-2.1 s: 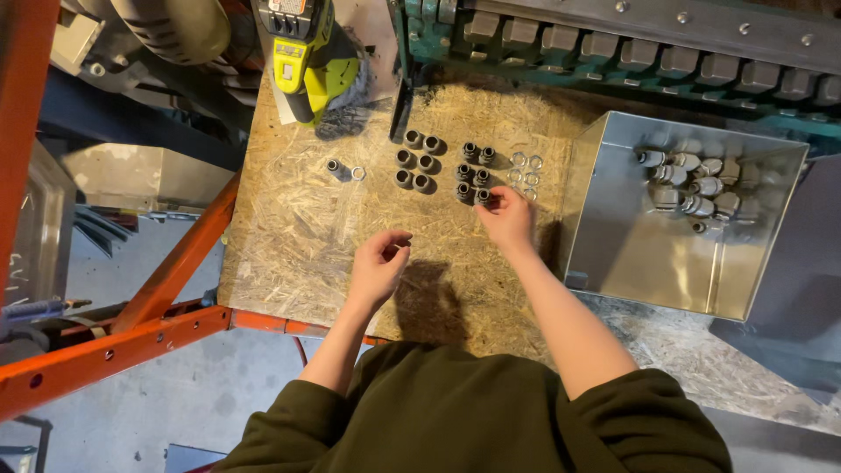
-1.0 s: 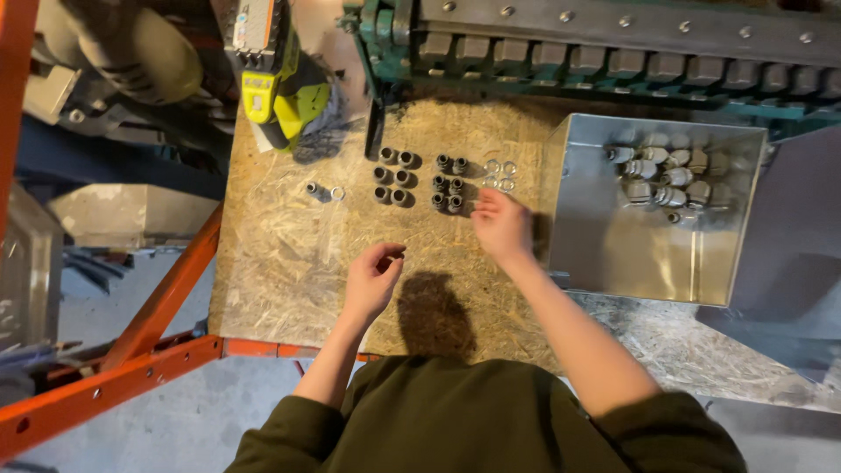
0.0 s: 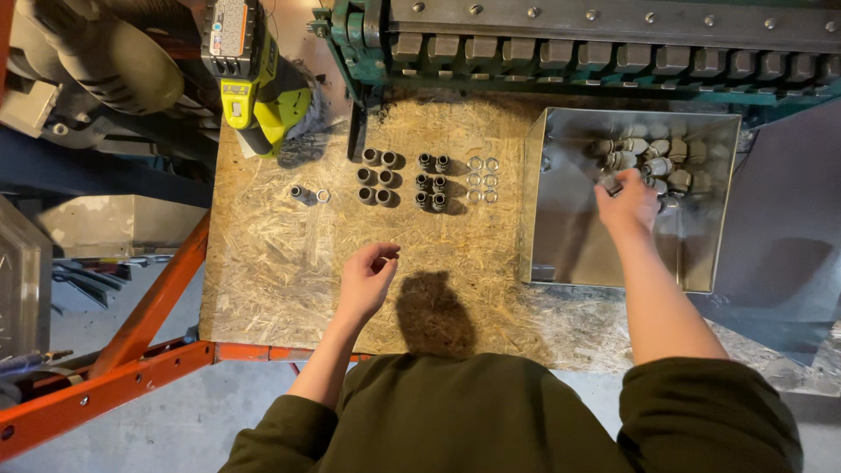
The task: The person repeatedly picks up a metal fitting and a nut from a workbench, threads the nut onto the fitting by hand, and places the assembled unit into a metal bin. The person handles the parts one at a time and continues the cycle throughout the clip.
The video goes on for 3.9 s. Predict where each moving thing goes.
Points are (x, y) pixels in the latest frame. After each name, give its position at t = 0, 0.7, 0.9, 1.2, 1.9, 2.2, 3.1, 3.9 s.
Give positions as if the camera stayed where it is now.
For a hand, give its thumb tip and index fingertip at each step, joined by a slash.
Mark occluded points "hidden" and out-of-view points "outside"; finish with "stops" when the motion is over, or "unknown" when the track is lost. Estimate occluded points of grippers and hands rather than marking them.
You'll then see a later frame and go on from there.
gray threaded fitting body: (615, 188) (462, 270) (457, 279) (455, 284) (451, 291) (454, 288) (454, 285) (453, 280)
gray domed cap nut: hidden (447, 271) (443, 280) (439, 284) (433, 294) (436, 291) (435, 289) (434, 280)
thin silver lock nut: hidden (470, 269) (465, 279) (466, 282) (462, 286) (464, 283) stops
left hand: (394, 262)/(398, 250) (455, 283)/(450, 251) (445, 273)/(445, 268) (445, 289)/(441, 275) (450, 308)/(445, 275) (450, 305)/(447, 269) (452, 297)/(448, 269) (452, 284)/(446, 265)
right hand: (596, 188)/(619, 178) (452, 280)/(457, 254) (451, 288)/(454, 263) (450, 293)/(455, 267) (445, 297)/(453, 272) (446, 296)/(452, 270) (448, 290)/(456, 269) (451, 288)/(457, 269)

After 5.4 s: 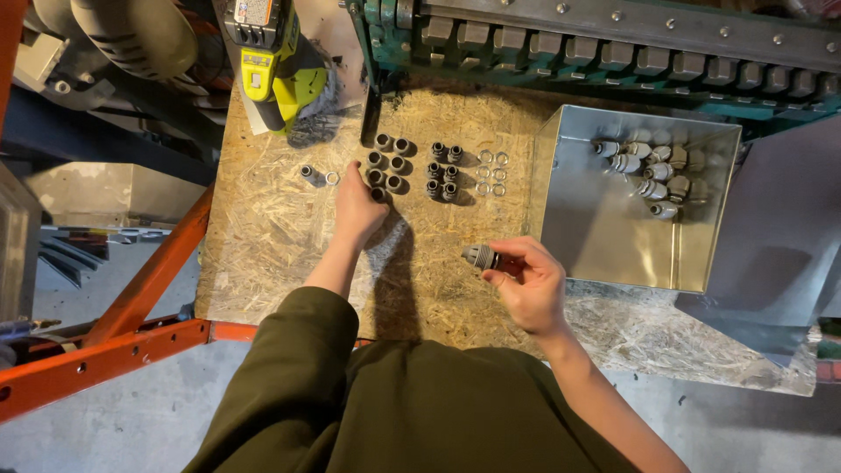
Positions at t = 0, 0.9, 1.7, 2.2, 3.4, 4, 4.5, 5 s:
gray threaded fitting body: (481, 258) (467, 272) (461, 271) stops
thin silver lock nut: (497, 260) (481, 271) stops
left hand: (383, 209)/(362, 164) (469, 284)/(465, 257) (465, 283)/(460, 256) stops
right hand: (479, 270)/(492, 245) (469, 282)/(475, 262) (469, 283)/(473, 255) (470, 282)/(470, 260) (477, 281)/(476, 259) (473, 286)/(474, 257) (471, 278)/(473, 256) (467, 282)/(470, 259)

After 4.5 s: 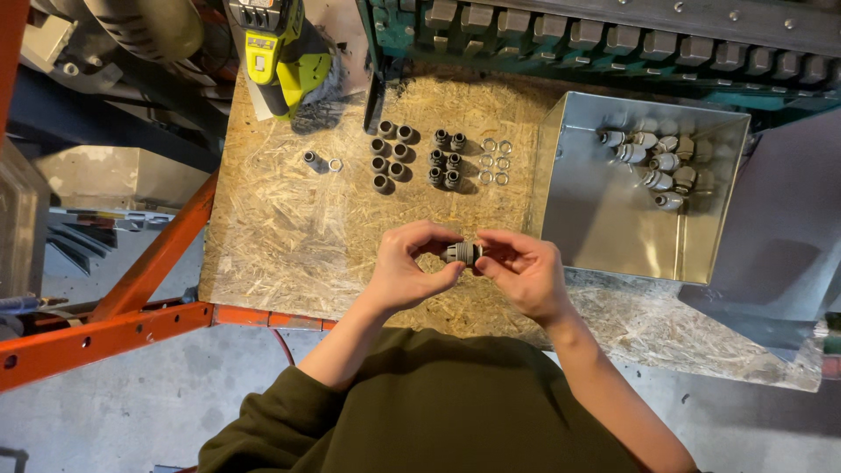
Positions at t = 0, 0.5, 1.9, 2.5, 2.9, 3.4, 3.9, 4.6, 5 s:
gray threaded fitting body: (461, 254) (461, 253) (427, 240) (425, 238) (416, 237) (415, 234) (436, 234) (440, 234) (447, 233)
thin silver lock nut: (480, 252) (479, 253) hidden (481, 231) (485, 204) (482, 195) stops
left hand: (465, 267)/(461, 239) (464, 267)/(460, 240) (430, 248)/(424, 225) (426, 246)/(420, 225) (419, 245)/(411, 223) (417, 243)/(409, 221) (436, 246)/(432, 219) (446, 250)/(441, 222) (452, 242)/(450, 222)
right hand: (473, 263)/(476, 241) (469, 266)/(473, 244) (467, 330)/(467, 325) (476, 231)/(482, 222) (486, 204)/(490, 199) (482, 203)/(486, 194) (450, 244)/(451, 224) (454, 243)/(456, 229) (461, 237)/(461, 227)

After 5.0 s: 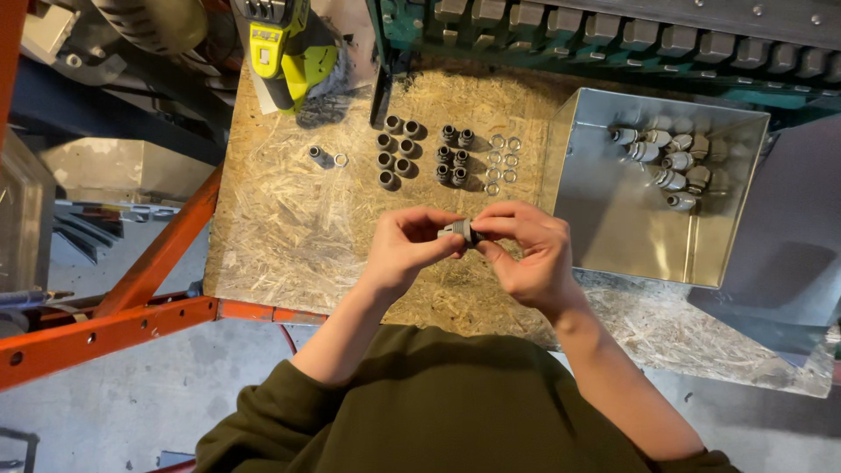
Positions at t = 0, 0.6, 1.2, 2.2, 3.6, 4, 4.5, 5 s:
gray threaded fitting body: (459, 233) (472, 239) (470, 233) (449, 206) (445, 194) stops
gray threaded fitting body: (674, 201) (674, 201) (674, 201) (674, 201) (674, 201) (677, 204) (681, 208) (531, 245)
gray domed cap nut: (686, 201) (686, 201) (686, 201) (686, 201) (686, 201) (637, 213) (574, 229) (509, 245)
left hand: (463, 242)/(460, 221) (465, 225)/(468, 234) (476, 247)/(470, 220) (429, 236)/(426, 217) (414, 242)/(413, 233) (438, 231)/(438, 221) (434, 234)/(435, 224) (495, 267)/(491, 221)
right hand: (472, 238)/(473, 228) (476, 244)/(479, 232) (486, 240)/(489, 226) (441, 219)/(455, 203) (580, 204)/(587, 194) (651, 210)/(670, 189) (666, 212)/(681, 203) (525, 253)/(529, 230)

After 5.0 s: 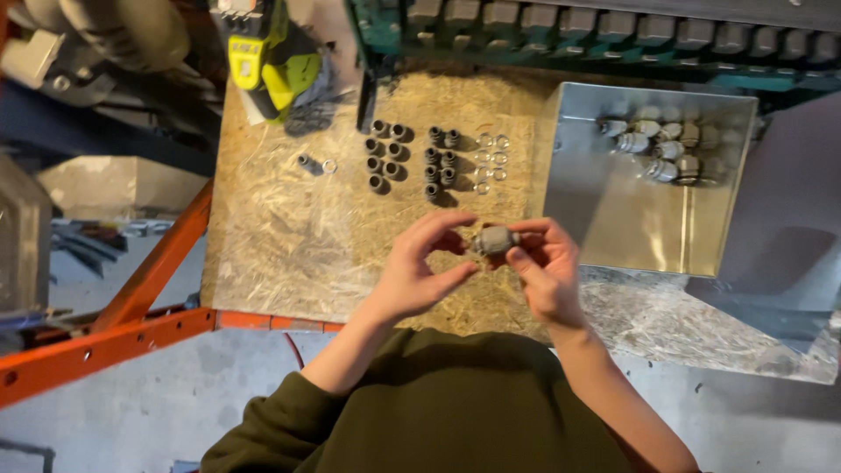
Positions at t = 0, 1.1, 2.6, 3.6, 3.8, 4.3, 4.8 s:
gray threaded fitting body: (510, 239) (458, 255) (460, 251) (458, 258) (463, 255) stops
gray domed cap nut: (494, 240) (448, 250) (449, 247) (448, 255) stops
left hand: (478, 263)/(472, 217) (460, 266)/(451, 228) (462, 255)/(456, 232) (446, 238)/(443, 259) (457, 281)/(458, 224) (465, 276)/(464, 228) (465, 268)/(465, 233)
right hand: (510, 247)/(514, 225) (461, 261)/(470, 233) (462, 255)/(467, 233) (461, 262)/(470, 241) (467, 257)/(474, 237) stops

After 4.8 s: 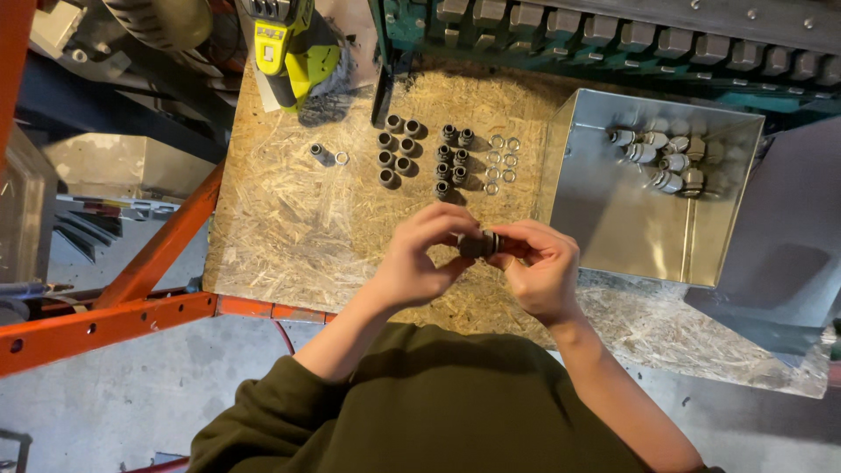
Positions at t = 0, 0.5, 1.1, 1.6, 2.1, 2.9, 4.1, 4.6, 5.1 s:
gray threaded fitting body: (489, 243) (488, 241) (482, 244) (485, 239) (493, 233) (475, 239) (469, 248) stops
gray domed cap nut: (470, 244) (468, 240) (465, 244) (455, 236) (394, 192) (402, 183) stops
thin silver lock nut: (495, 243) (496, 242) (492, 244) (501, 240) (511, 234) (490, 240) (485, 247) stops
left hand: (479, 262)/(482, 226) (476, 243)/(469, 228) (469, 220)/(457, 256) (470, 237)/(465, 220) (401, 200)/(395, 180) (467, 258)/(475, 216) (477, 261)/(471, 234) stops

